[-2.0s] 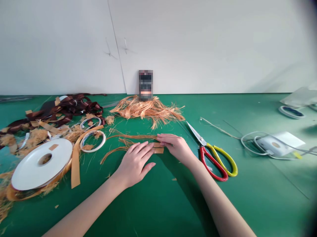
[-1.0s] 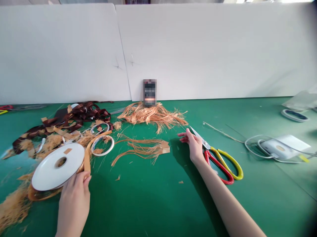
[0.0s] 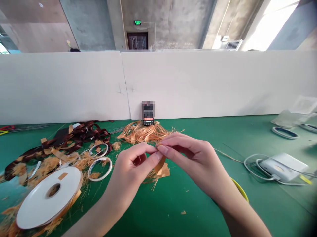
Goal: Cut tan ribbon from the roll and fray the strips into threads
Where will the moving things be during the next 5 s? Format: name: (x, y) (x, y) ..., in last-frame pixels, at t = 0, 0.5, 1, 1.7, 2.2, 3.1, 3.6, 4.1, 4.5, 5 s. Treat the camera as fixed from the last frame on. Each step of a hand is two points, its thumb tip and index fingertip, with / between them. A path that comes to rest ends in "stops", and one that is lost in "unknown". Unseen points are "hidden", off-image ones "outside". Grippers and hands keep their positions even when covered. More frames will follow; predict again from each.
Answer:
tan ribbon strip: (158, 165) (161, 162) (163, 172) (160, 166) (161, 160) (163, 160) (163, 158) (160, 158) (161, 159) (150, 163)
left hand: (161, 151)/(161, 161) (163, 152)/(163, 162) (168, 158)/(165, 163) (170, 153)/(163, 147) (171, 158)/(164, 152) (174, 161)/(166, 153) (173, 159)/(164, 153) (170, 156)/(163, 149) (171, 158)/(165, 150) (167, 150)/(162, 145)
right hand: (162, 148)/(158, 152) (165, 151)/(163, 155) (169, 162)/(165, 173) (167, 147)/(168, 159) (175, 138)/(173, 138) (180, 136)/(184, 125) (171, 146)/(173, 132) (182, 134)/(191, 129) (186, 132)/(194, 129) (195, 130)/(200, 127)

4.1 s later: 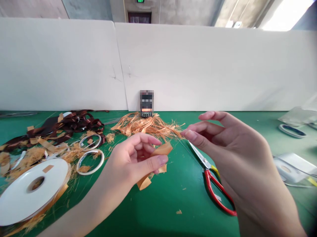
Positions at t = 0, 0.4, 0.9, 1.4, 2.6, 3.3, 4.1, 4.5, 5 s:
tan ribbon strip: (155, 159) (156, 160) (141, 162) (138, 164) (129, 204) (130, 202) (130, 203) (131, 201) (122, 222)
left hand: (168, 155)/(159, 146) (170, 158)/(163, 147) (164, 147)/(159, 140) (162, 148)/(158, 142) (135, 156)/(141, 153) (142, 164)/(148, 158) (129, 159)/(142, 154) (140, 157)/(144, 157) (150, 163)/(151, 165)
right hand: (186, 128)/(198, 121) (193, 126)/(203, 121) (206, 123)/(213, 119) (215, 117)/(230, 118) (155, 159)/(153, 154) (158, 163)/(158, 158) (166, 160)/(171, 172) (159, 163)/(158, 156) (155, 166)/(153, 163)

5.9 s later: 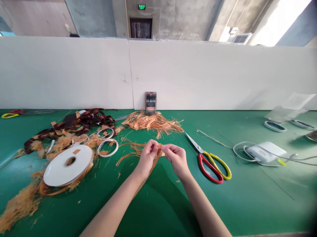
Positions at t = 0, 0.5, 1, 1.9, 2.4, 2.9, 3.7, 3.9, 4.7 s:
tan ribbon strip: (146, 175) (138, 185) (145, 176) (143, 180) (144, 179) (144, 179) (140, 178) (141, 173) (146, 137)
left hand: (158, 144)/(156, 149) (160, 146)/(157, 148) (160, 145)/(158, 141) (163, 146)/(158, 143) (164, 147)/(159, 145) (165, 148)/(159, 146) (157, 143)/(153, 141) (153, 140)/(149, 139) (137, 128)/(134, 128)
right hand: (161, 146)/(159, 150) (160, 149)/(159, 151) (166, 144)/(167, 148) (171, 140)/(169, 141) (168, 142)/(167, 146) (172, 140)/(171, 144) (169, 140)/(166, 144) (153, 155)/(155, 159) (163, 148)/(165, 146)

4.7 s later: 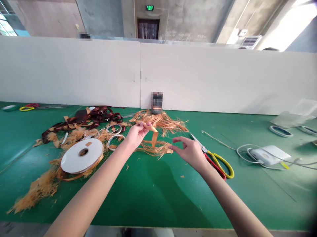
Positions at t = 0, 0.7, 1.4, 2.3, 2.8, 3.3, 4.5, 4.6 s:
tan ribbon strip: (155, 134) (143, 146) (143, 159) (123, 157) (162, 151) (133, 134) (149, 132) (150, 136)
left hand: (147, 125)/(144, 125) (146, 136)/(142, 137) (139, 146)/(139, 148) (125, 149)/(124, 147) (161, 151)/(164, 151) (130, 131)/(129, 134) (158, 125)/(156, 132) (158, 127)/(158, 132)
right hand: (170, 144)/(172, 142) (168, 142)/(170, 151) (175, 139)/(171, 168) (200, 126)/(200, 138) (163, 140)/(158, 139) (186, 149)/(182, 148) (164, 124)/(165, 121) (167, 118)/(168, 117)

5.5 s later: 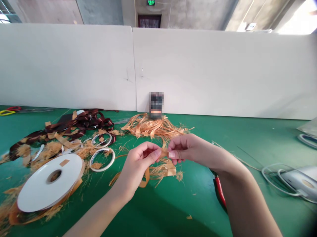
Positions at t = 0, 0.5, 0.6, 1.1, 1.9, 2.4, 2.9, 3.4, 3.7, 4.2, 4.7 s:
tan ribbon strip: (147, 172) (144, 171) (144, 172) (144, 180) (149, 184) (149, 184) (147, 182) (149, 183) (148, 183) (146, 183) (144, 182)
left hand: (163, 149)/(162, 153) (157, 147)/(156, 149) (156, 148)/(156, 150) (153, 156)/(152, 160) (159, 167)/(156, 161) (158, 164)/(155, 159) (155, 162)/(152, 156) (155, 161)/(152, 155) (154, 159)/(152, 153) (152, 162)/(150, 154) (149, 159)/(147, 152)
right hand: (164, 156)/(171, 160) (176, 147)/(183, 151) (179, 135)/(181, 142) (169, 160)/(169, 142) (178, 128)/(165, 117) (183, 118)/(184, 150) (168, 139)/(168, 153) (159, 134)/(165, 146) (179, 115)/(171, 137) (161, 140)/(154, 149) (173, 136)/(171, 155)

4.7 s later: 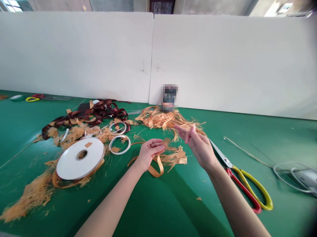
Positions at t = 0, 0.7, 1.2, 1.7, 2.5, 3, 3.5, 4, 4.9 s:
left hand: (165, 147)/(162, 141) (163, 145)/(159, 139) (165, 146)/(162, 140) (163, 145)/(160, 140) (167, 149)/(163, 146) (166, 149)/(165, 145) (169, 151)/(169, 146) (170, 153)/(168, 146) (170, 151)/(169, 140)
right hand: (192, 126)/(188, 144) (185, 140)/(178, 139) (178, 141)/(177, 151) (177, 143)/(167, 158) (184, 140)/(182, 145) (199, 133)/(183, 139) (188, 140)/(179, 134) (186, 138)/(184, 149) (196, 154)/(182, 144)

